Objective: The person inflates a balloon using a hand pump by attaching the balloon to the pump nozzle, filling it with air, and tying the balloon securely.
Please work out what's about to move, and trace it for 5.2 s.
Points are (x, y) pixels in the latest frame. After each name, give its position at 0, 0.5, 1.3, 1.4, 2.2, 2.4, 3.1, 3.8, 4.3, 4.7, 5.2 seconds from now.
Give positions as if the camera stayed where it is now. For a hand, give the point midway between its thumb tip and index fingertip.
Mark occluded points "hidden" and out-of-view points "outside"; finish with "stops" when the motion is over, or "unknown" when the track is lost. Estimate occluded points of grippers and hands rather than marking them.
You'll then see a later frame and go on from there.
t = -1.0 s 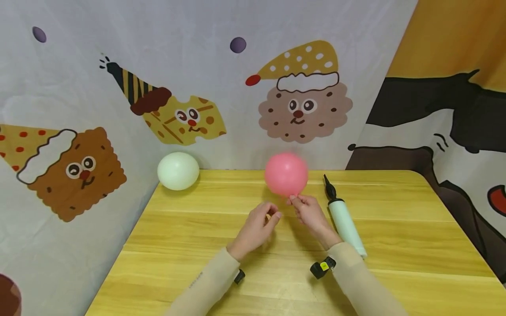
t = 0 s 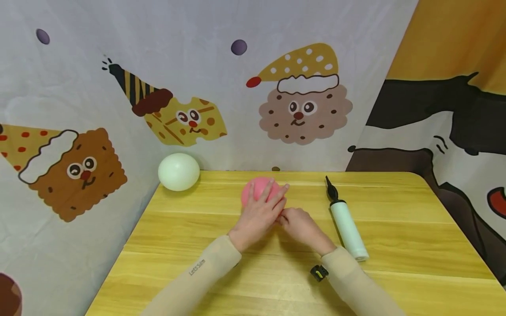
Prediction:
pink balloon: (262, 197) (249, 202) (250, 204) (250, 205) (243, 203) (237, 202) (239, 212) (251, 214) (237, 207) (232, 207) (246, 229)
left hand: (283, 210) (269, 209) (275, 221) (276, 219) (275, 206) (270, 200) (275, 202) (293, 220) (272, 203) (268, 205) (275, 215)
right hand: (279, 221) (282, 220) (286, 224) (285, 224) (290, 213) (296, 212) (290, 216) (300, 220) (313, 215) (319, 205) (310, 183)

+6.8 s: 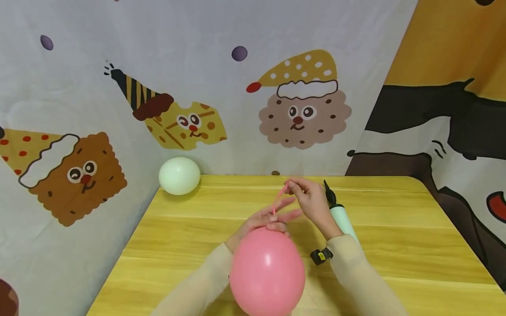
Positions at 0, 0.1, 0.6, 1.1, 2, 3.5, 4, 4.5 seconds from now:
pink balloon: (267, 272) (266, 258) (273, 239) (265, 239) (259, 224) (266, 260) (268, 257) (279, 254)
left hand: (289, 206) (278, 194) (276, 201) (289, 207) (288, 214) (286, 227) (286, 221) (289, 214)
right hand: (288, 184) (289, 189) (289, 214) (287, 214) (284, 214) (283, 220) (289, 217) (291, 216)

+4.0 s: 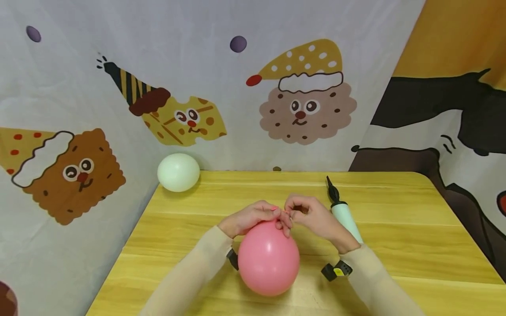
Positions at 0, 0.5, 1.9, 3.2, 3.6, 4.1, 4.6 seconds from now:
pink balloon: (269, 258) (280, 254) (280, 243) (275, 248) (286, 242) (286, 243) (284, 245)
left hand: (288, 221) (291, 213) (284, 203) (280, 220) (282, 214) (287, 214) (289, 212)
right hand: (291, 217) (293, 216) (291, 206) (286, 209) (289, 205) (292, 207) (292, 209)

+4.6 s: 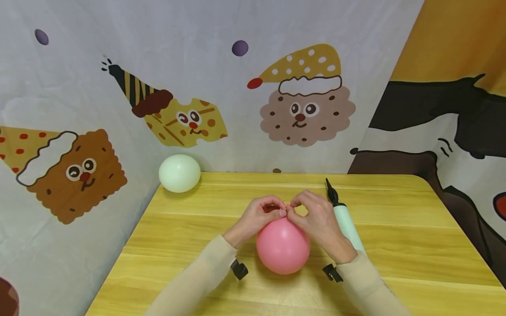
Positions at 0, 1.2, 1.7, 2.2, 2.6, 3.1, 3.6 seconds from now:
pink balloon: (283, 245) (288, 235) (285, 236) (279, 233) (282, 223) (281, 217) (263, 207)
left hand: (289, 212) (289, 208) (284, 211) (279, 208) (268, 200) (265, 196) (257, 203)

